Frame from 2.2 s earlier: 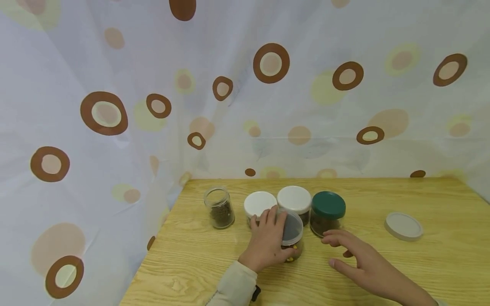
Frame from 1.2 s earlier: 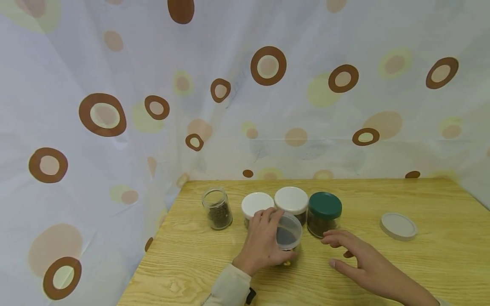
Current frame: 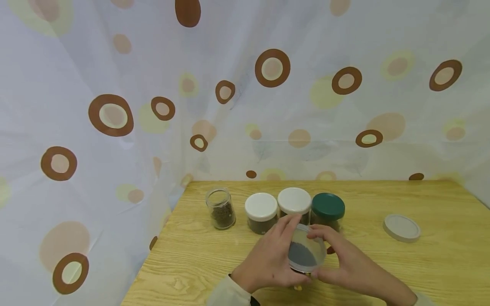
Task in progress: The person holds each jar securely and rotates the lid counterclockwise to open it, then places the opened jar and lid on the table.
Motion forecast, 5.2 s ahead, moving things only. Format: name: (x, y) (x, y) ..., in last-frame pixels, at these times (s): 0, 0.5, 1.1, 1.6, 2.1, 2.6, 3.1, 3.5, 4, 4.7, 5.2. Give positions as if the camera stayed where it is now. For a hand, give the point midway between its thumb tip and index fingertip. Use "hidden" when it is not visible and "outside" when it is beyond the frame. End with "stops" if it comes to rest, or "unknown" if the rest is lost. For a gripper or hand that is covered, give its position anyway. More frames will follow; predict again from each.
clear plastic jar of dark beans: (299, 263) (299, 264) (292, 254) (293, 250) (299, 256) (296, 257) (295, 258) (294, 258) (294, 253) (295, 258) (292, 261)
translucent plastic lid: (305, 248) (308, 246) (312, 237) (312, 238) (316, 245) (313, 244) (312, 245) (312, 245) (312, 244) (312, 245) (312, 248)
left hand: (311, 241) (308, 237) (305, 241) (303, 241) (307, 248) (305, 249) (305, 249) (305, 249) (304, 246) (305, 249) (303, 251)
right hand: (310, 248) (310, 248) (319, 239) (316, 229) (316, 232) (309, 232) (309, 236) (309, 239) (310, 231) (308, 233) (305, 241)

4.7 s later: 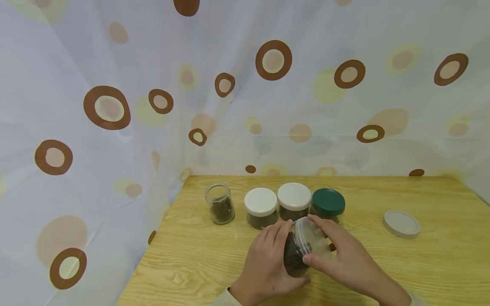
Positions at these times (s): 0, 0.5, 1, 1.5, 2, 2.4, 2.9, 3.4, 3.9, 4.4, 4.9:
translucent plastic lid: (312, 241) (312, 245) (310, 244) (312, 246) (314, 251) (311, 249) (311, 251) (307, 249) (312, 252) (314, 255) (312, 256)
right hand: (308, 229) (305, 237) (309, 235) (318, 231) (317, 235) (310, 239) (310, 240) (312, 235) (317, 235) (315, 238) (311, 245)

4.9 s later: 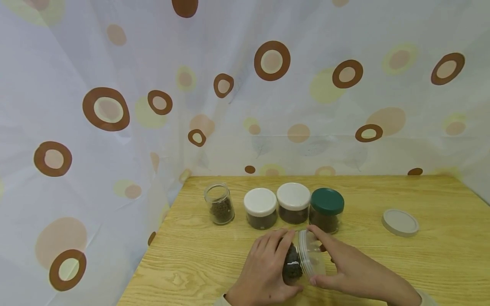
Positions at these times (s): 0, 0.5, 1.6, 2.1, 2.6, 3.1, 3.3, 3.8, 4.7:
right hand: (311, 244) (310, 245) (313, 233) (308, 241) (308, 242) (311, 238) (315, 232) (315, 236) (311, 242)

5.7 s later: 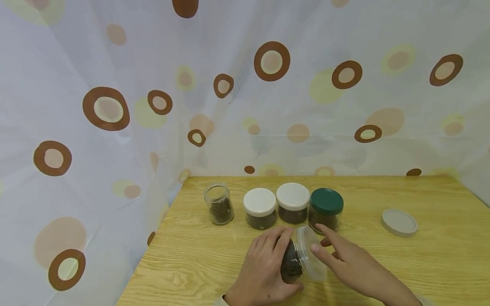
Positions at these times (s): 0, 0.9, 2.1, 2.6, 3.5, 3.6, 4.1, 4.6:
clear plastic jar of dark beans: (291, 258) (291, 258) (292, 258) (291, 259) (288, 254) (287, 252) (258, 238) (238, 232)
translucent plastic lid: (310, 253) (311, 252) (312, 253) (310, 252) (319, 246) (320, 246) (333, 251) (341, 255)
left hand: (302, 252) (303, 253) (304, 252) (302, 253) (292, 246) (289, 244) (262, 231) (243, 227)
right hand: (315, 231) (311, 240) (314, 233) (308, 240) (316, 234) (318, 234) (330, 239) (337, 245)

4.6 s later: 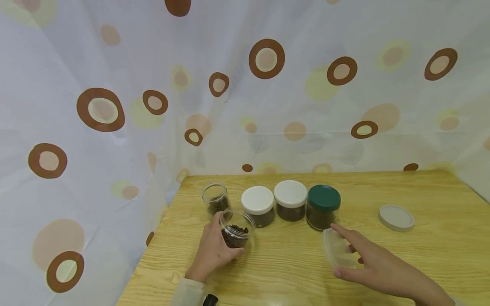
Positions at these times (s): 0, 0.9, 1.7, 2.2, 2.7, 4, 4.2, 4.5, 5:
clear plastic jar of dark beans: (237, 230) (211, 229) stops
translucent plastic lid: (338, 251) (353, 258) (388, 244) hidden hidden (415, 247) stops
left hand: (241, 226) (213, 226) (199, 223) (205, 221) (208, 218) (260, 208) (262, 202) (265, 197) (268, 194)
right hand: (334, 241) (350, 248) (385, 238) unknown

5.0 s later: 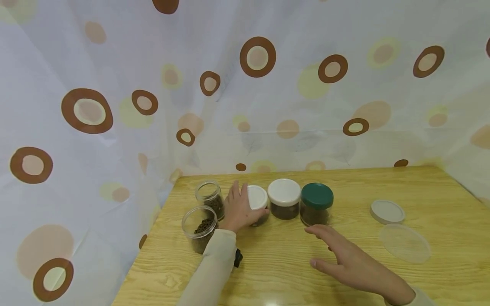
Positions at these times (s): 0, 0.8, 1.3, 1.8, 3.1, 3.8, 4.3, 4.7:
jar with white lid: (256, 203) (255, 203) (254, 203) (253, 204) (266, 218) (299, 242) (300, 238) (297, 238)
left hand: (262, 193) (263, 195) (261, 195) (258, 196) (271, 209) (302, 232) (300, 237) (297, 237)
right hand: (309, 240) (308, 243) (311, 244) (313, 244) (315, 226) (296, 241) (303, 231) (301, 227)

